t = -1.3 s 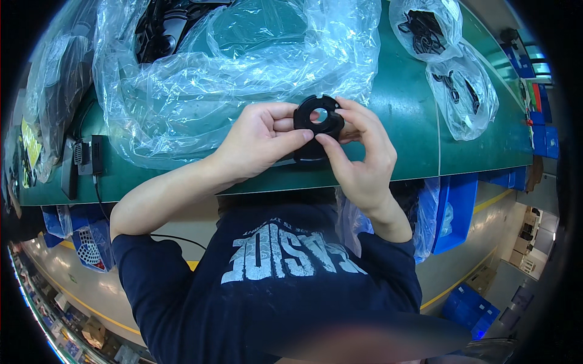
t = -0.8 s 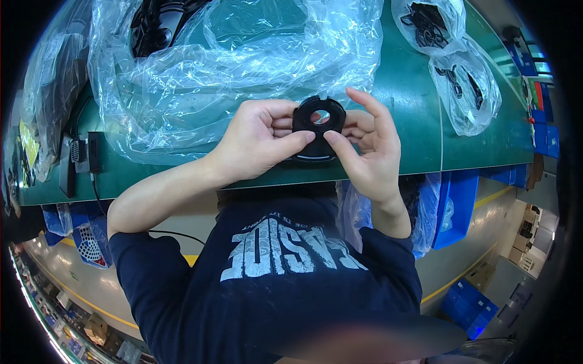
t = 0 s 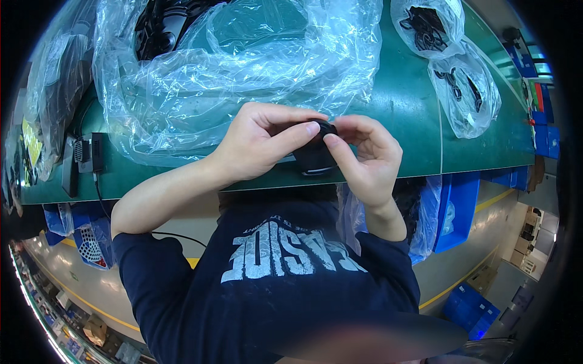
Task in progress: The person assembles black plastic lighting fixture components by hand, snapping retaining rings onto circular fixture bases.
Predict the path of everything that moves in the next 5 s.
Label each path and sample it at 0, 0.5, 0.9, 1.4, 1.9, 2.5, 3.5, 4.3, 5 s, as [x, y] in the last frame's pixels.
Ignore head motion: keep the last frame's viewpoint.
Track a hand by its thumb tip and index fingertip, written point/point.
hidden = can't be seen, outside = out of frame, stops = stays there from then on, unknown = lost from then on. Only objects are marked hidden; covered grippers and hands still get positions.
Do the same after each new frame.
black plastic fixture base with round hole and retaining ring: [315, 147] [315, 153] [320, 137] [314, 141] [320, 141] [319, 149] [328, 146] [330, 141] [336, 164]
left hand: [310, 134]/[323, 122] [306, 129]/[317, 122] [311, 135]/[322, 111] [311, 138]/[320, 112] [310, 133]/[321, 108] [305, 129]/[312, 123] [313, 141]/[323, 133] [313, 137]/[325, 119] [317, 148]/[326, 151]
right hand: [330, 135]/[334, 123] [324, 131]/[322, 124] [337, 120]/[343, 107] [324, 128]/[329, 112] [338, 125]/[341, 119] [328, 135]/[326, 127] [343, 116]/[339, 105] [339, 125]/[347, 101] [346, 165]/[347, 138]

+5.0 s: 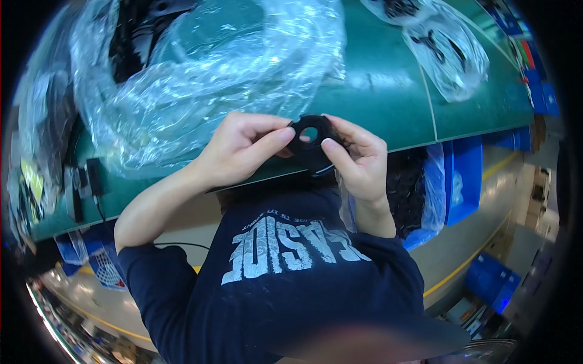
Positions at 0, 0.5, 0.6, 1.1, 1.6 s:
black plastic fixture base with round hole and retaining ring: [312, 146] [395, 174] [396, 169] hidden hidden
left hand: [287, 133]/[299, 135] [275, 145]/[290, 132] stops
right hand: [324, 144]/[320, 117] [398, 173]/[397, 169] [399, 172]/[398, 168] [385, 160]/[388, 158] [377, 152]/[387, 147]

